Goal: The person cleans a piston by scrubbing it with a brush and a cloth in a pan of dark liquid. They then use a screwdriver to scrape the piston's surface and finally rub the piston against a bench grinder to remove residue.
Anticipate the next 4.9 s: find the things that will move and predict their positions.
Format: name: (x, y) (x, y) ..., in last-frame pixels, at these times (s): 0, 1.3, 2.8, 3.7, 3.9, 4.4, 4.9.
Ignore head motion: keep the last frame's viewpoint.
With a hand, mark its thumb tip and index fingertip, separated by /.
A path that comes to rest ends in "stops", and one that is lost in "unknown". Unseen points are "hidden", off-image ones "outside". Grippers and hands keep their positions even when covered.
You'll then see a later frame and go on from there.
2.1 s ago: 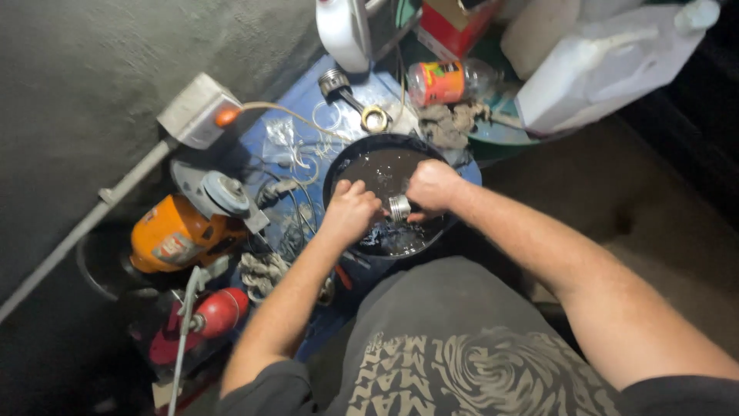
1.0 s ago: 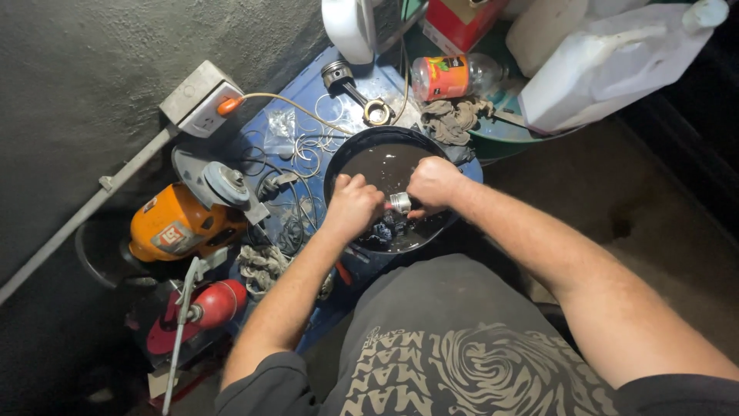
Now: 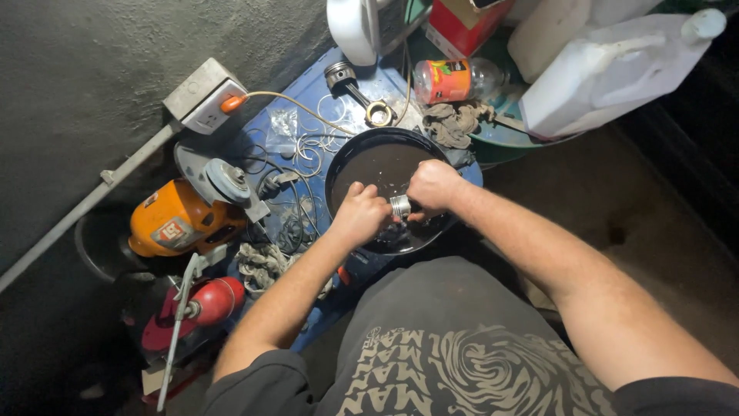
small thin cleaning brush: hidden hidden hidden (379, 204) (372, 194) (370, 200) (372, 186)
left hand: (394, 214)/(384, 216) (395, 213)/(384, 212) (395, 214)/(385, 215) (373, 197)/(368, 199) (365, 195)/(355, 195) (367, 204)/(356, 201) (368, 192)/(358, 193)
right hand: (412, 218)/(425, 196) (414, 220)/(424, 198) (415, 223)/(424, 200) (405, 215)/(415, 192) (407, 224)/(413, 193) (400, 231)/(414, 200) (410, 234)/(404, 199)

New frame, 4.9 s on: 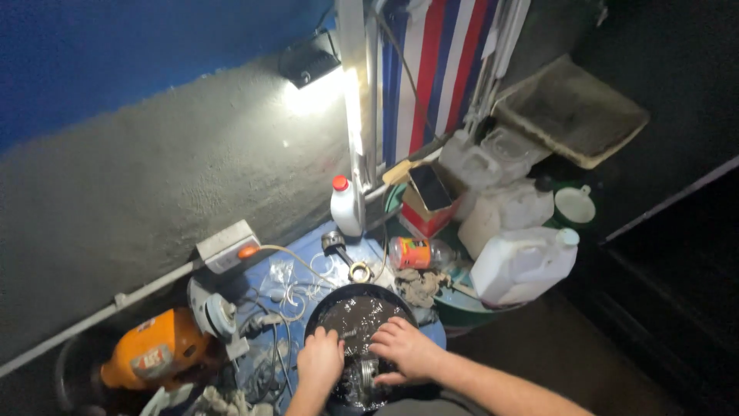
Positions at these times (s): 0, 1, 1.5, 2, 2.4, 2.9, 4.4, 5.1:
silver piston with connecting rod: (369, 372) (391, 365) (391, 365) (391, 365) (391, 365) (391, 365) (391, 365) (380, 370)
small thin cleaning brush: (346, 336) (369, 330) (404, 272) (392, 256) (391, 249) (395, 248) (398, 275) hidden
crumpled grey-brown rag: (418, 285) (419, 290) (413, 284) (405, 266) (401, 260) (399, 265) (424, 266) (420, 288)
left hand: (342, 342)/(333, 342) (376, 339)/(357, 337) (429, 289)/(407, 270) (423, 268)/(408, 251) (413, 256)/(400, 244) (411, 260)/(401, 253) (422, 273)/(418, 269) (365, 389)/(361, 358)
right hand: (375, 382)/(372, 349) (419, 299)/(413, 289) (419, 284)/(413, 274) (421, 253)/(416, 253) (415, 248)/(409, 250) (427, 216)/(437, 214) (436, 256)/(436, 249) (394, 372)/(386, 353)

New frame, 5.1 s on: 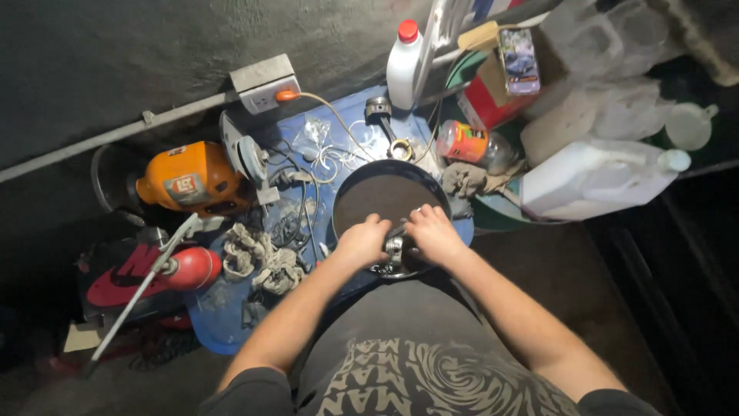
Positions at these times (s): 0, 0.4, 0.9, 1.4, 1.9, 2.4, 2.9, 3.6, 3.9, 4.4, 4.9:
silver piston with connecting rod: (395, 247) (403, 247) (387, 223) (394, 232) (391, 242) (393, 245) (390, 246) (391, 244) (396, 246) (388, 242) (390, 243)
small thin cleaning brush: hidden hidden (364, 210) (374, 215) (375, 225) (344, 199) (346, 196) (351, 194) (357, 199) (372, 221) (377, 229)
left hand: (385, 260)/(386, 232) (395, 266)/(392, 238) (383, 219)/(363, 207) (394, 231)/(380, 219) (374, 228)/(369, 226) (386, 225)/(379, 225) (387, 217)/(378, 220) (389, 222)/(385, 223) (392, 230)/(386, 230) (369, 217)/(361, 218) (375, 222)/(370, 225)
right hand: (415, 252)/(412, 233) (419, 234)/(416, 228) (403, 227)/(410, 221) (385, 241)/(415, 228) (393, 255)/(414, 233) stops

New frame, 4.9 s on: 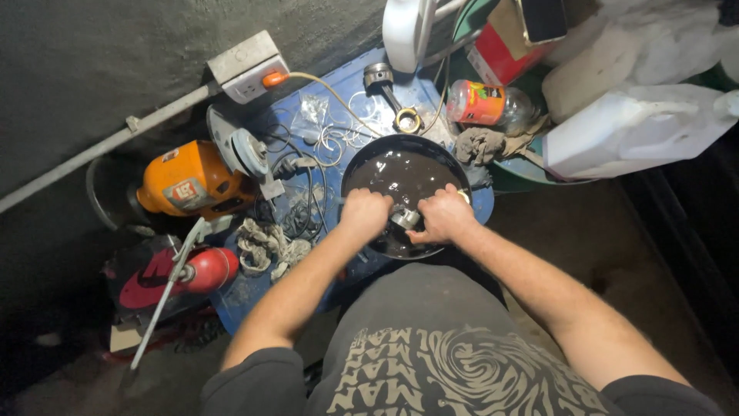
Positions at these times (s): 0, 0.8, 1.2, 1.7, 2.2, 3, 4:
small thin cleaning brush: (391, 211) (399, 208) (401, 204) (404, 209) (402, 206) (403, 204) (400, 197)
left hand: (389, 204)/(384, 208) (389, 215)/(385, 216) (394, 206)/(397, 192) (399, 214)/(395, 215) (395, 206)/(394, 204) (395, 209)/(401, 201) (389, 201)/(390, 196)

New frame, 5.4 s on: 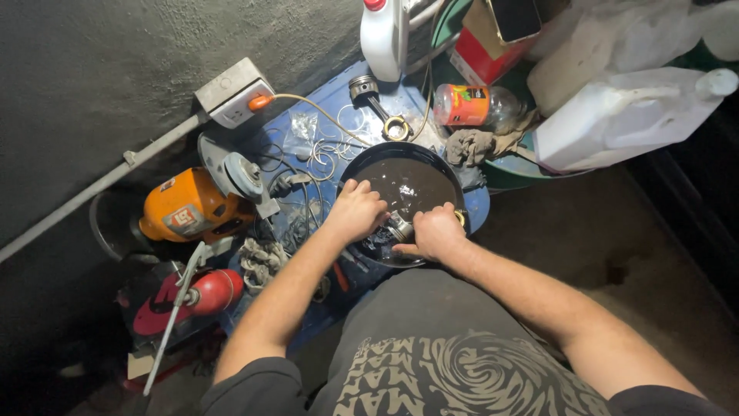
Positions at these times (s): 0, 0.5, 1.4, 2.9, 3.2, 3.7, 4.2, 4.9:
silver piston with connecting rod: (401, 228) (404, 226) (404, 226) (399, 221) (400, 223) (398, 223) (400, 228) (414, 218)
small thin cleaning brush: (388, 214) (350, 194) (350, 195) (383, 214) (386, 215) (382, 208) (363, 190) (367, 208)
left hand: (385, 216)/(378, 213) (394, 214)/(385, 218) (393, 217)/(385, 220) (381, 204)/(371, 213) (386, 204)/(375, 211) (384, 201)/(373, 207) (362, 192)/(348, 196) (365, 213)/(352, 215)
right hand: (397, 251)/(427, 225) (401, 246)/(427, 224) (398, 244)/(426, 224) (391, 241)/(424, 227) (392, 242)/(426, 229) (392, 242)/(425, 227) (400, 251)/(428, 228) (434, 220)/(439, 215)

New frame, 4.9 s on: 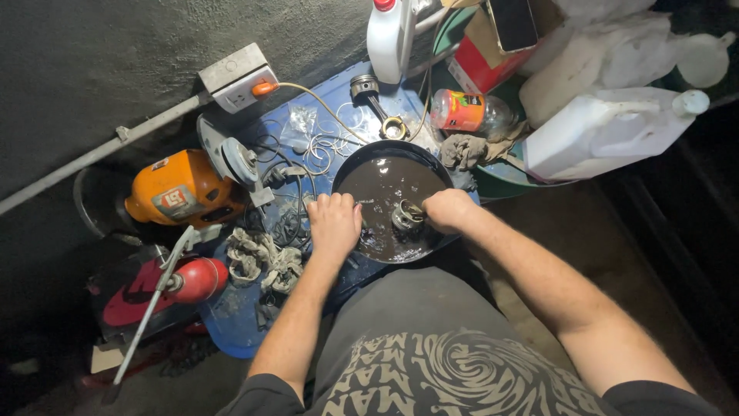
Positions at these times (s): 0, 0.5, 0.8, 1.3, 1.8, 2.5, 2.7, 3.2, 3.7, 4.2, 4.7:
small thin cleaning brush: (364, 202) (371, 207) (378, 219) (390, 211) (370, 202) (382, 214) (390, 218) (397, 216) (398, 211) (400, 215) (393, 209)
left hand: (361, 208)/(349, 209) (366, 216)/(358, 213) (374, 220)/(365, 213) (387, 226)/(375, 218) (362, 215)/(356, 214) (372, 207)/(367, 212) (390, 219)/(378, 216) (393, 212)/(387, 217) (396, 196)/(390, 201) (396, 204)/(391, 209) (383, 205)/(378, 208)
right hand: (427, 219)/(432, 215) (432, 214)/(431, 207) (423, 220)/(419, 219) (438, 223)/(451, 207) (416, 229)/(431, 221) (421, 234)/(422, 218) stops

